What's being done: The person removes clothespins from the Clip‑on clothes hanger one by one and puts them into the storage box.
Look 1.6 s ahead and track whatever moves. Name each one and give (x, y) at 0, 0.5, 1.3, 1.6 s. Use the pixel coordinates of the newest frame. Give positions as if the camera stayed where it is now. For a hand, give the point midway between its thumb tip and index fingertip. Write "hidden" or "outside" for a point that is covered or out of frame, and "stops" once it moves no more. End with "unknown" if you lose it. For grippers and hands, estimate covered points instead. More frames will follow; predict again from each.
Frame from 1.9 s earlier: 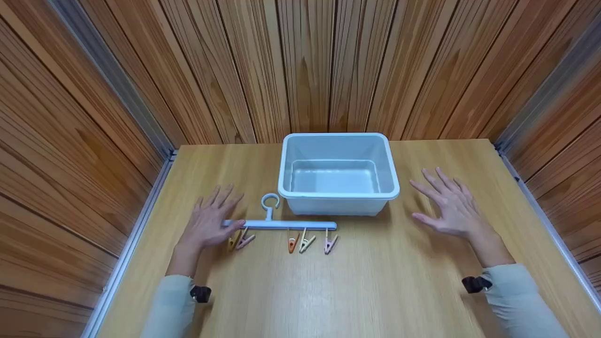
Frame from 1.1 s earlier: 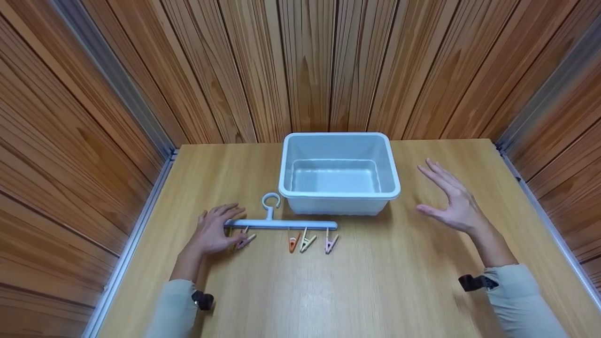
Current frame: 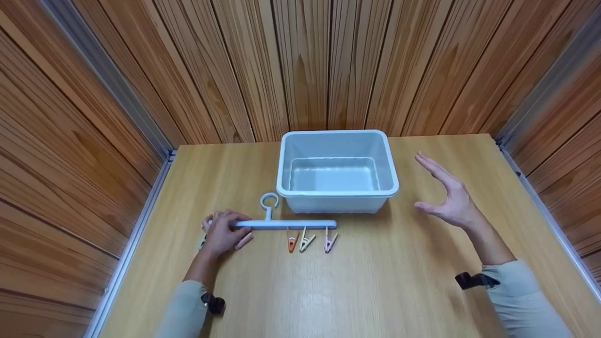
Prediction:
light blue clip-on clothes hanger: (273, 223) (272, 226) (257, 221) (251, 217)
pink clothespin: (330, 243) (331, 248) (318, 234) (315, 226)
cream clothespin: (305, 243) (306, 248) (297, 235) (293, 228)
left hand: (255, 225) (253, 226) (237, 222) (231, 219)

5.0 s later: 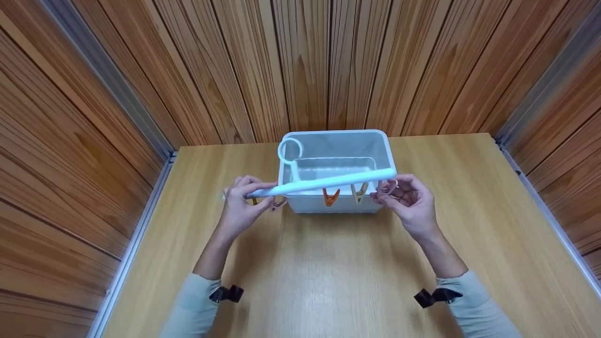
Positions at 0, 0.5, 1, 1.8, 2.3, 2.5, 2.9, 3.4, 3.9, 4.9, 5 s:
light blue clip-on clothes hanger: (306, 185) (314, 194) (317, 192) (311, 189) (308, 192) (309, 193) (311, 191) (309, 191) (305, 189) (295, 188) (295, 187)
pink clothespin: (385, 190) (391, 190) (396, 187) (396, 192) (396, 195) (396, 198) (395, 197) (397, 199) (394, 202) (382, 201) (382, 201)
cream clothespin: (359, 193) (366, 197) (371, 194) (364, 191) (362, 194) (362, 195) (365, 194) (364, 194) (360, 193) (344, 193) (343, 193)
left hand: (280, 192) (282, 207) (280, 209) (274, 204) (272, 204) (270, 204) (272, 204) (271, 203) (266, 198) (253, 193) (252, 194)
right hand: (389, 191) (393, 190) (399, 187) (400, 184) (399, 189) (398, 191) (397, 193) (396, 195) (393, 199) (384, 205) (384, 205)

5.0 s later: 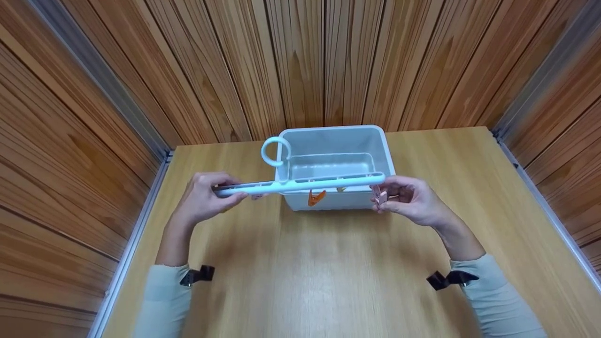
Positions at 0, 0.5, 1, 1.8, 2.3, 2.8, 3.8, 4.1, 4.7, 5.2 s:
light blue clip-on clothes hanger: (292, 185) (291, 187) (293, 186) (292, 189) (292, 190) (297, 190) (287, 191) (289, 189) (294, 200) (302, 197)
pink clothespin: (379, 197) (376, 195) (375, 189) (375, 192) (381, 194) (385, 199) (376, 202) (375, 199) (386, 214) (390, 208)
cream clothespin: (341, 190) (338, 190) (341, 188) (344, 194) (344, 195) (353, 195) (337, 203) (341, 196) (346, 212) (355, 208)
left hand: (249, 192) (249, 193) (253, 199) (254, 203) (252, 201) (258, 202) (243, 196) (247, 199) (251, 207) (262, 206)
right hand: (381, 200) (379, 198) (377, 191) (374, 196) (382, 191) (384, 195) (378, 205) (376, 200) (386, 214) (388, 205)

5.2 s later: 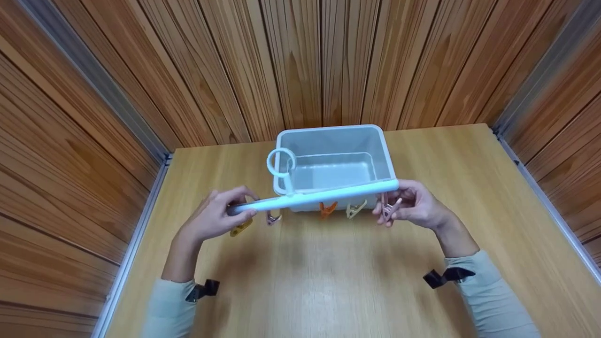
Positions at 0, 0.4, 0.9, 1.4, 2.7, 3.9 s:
light blue clip-on clothes hanger: (300, 199) (304, 192) (292, 192) (289, 190) (282, 171) (270, 170)
pink clothespin: (389, 209) (392, 202) (381, 200) (374, 195) (373, 180) (355, 145)
cream clothespin: (354, 209) (358, 203) (342, 202) (336, 197) (332, 171) (323, 163)
left hand: (261, 209) (265, 205) (252, 203) (249, 199) (247, 191) (240, 196)
right hand: (387, 206) (391, 200) (382, 202) (377, 201) (377, 183) (358, 152)

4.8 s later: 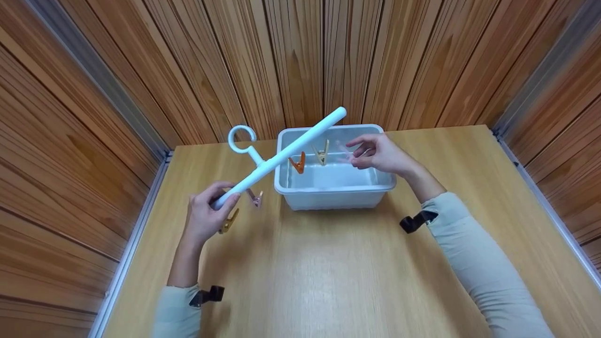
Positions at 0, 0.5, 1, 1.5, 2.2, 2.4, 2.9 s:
light blue clip-on clothes hanger: (269, 165) (274, 167) (275, 155) (276, 152) (285, 161) stops
cream clothespin: (322, 156) (327, 159) (327, 147) (328, 144) (340, 160) (340, 163) (340, 169)
left hand: (242, 192) (245, 192) (244, 181) (245, 179) (252, 183) stops
right hand: (354, 155) (354, 154) (359, 144) (359, 150) (355, 161) (353, 160) (350, 164)

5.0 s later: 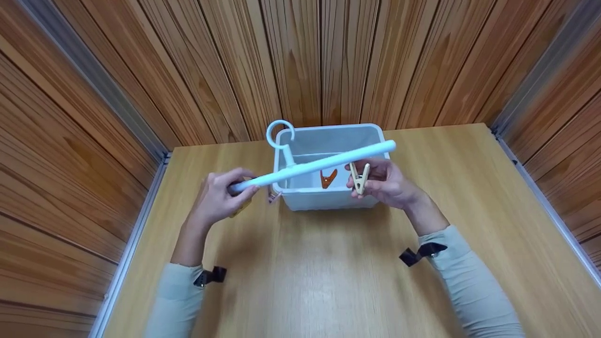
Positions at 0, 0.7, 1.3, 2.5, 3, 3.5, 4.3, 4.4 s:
cream clothespin: (360, 180) (357, 184) (353, 183) (349, 183) (358, 191) (361, 190) (356, 193) (354, 192)
right hand: (358, 178) (357, 185) (353, 182) (351, 184) (358, 189) (360, 187) (357, 194) (356, 193)

